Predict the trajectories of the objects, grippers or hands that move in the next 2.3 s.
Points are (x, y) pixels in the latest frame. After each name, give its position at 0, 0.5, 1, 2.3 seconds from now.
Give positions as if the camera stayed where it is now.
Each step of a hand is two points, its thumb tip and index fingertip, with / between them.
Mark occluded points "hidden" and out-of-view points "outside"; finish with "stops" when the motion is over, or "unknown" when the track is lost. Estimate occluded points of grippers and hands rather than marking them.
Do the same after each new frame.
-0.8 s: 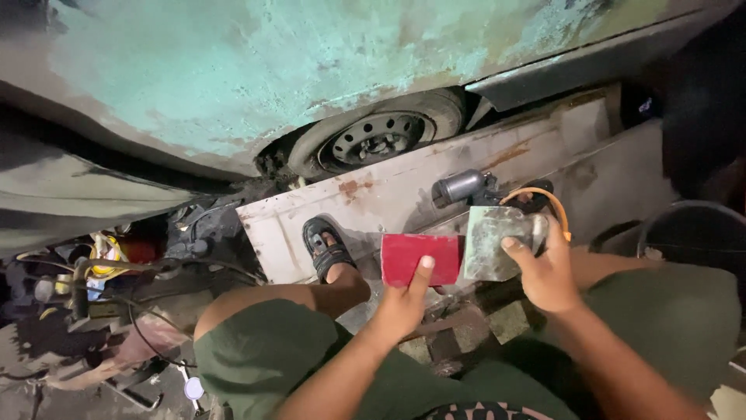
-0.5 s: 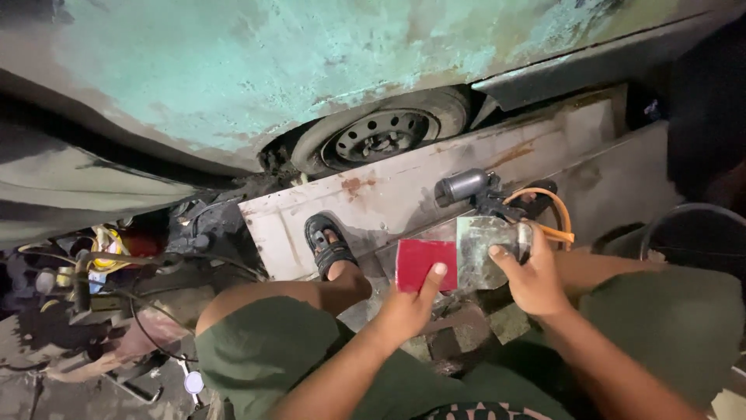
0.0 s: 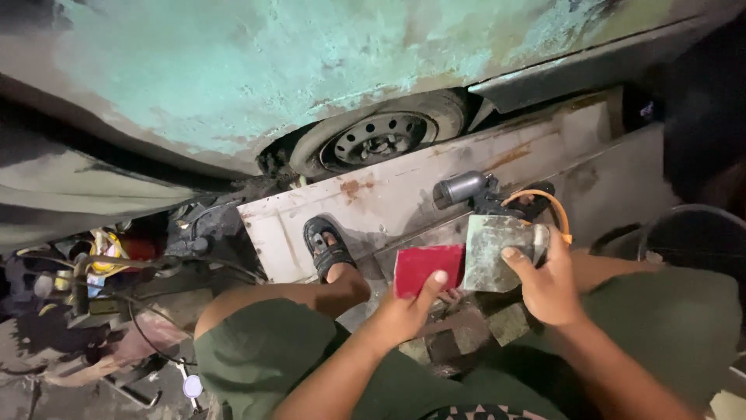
red plastic spreader: (428, 270) (436, 286) (441, 293) (421, 281)
putty-stained metal scraper: (502, 252) (491, 252) (476, 261) (473, 262)
left hand: (443, 274)/(456, 288) (453, 300)/(458, 302) (462, 315)/(448, 320) (409, 268)/(412, 280)
right hand: (508, 249)/(518, 236) (496, 247)/(505, 230) (480, 256)/(492, 233) (477, 260)/(480, 223)

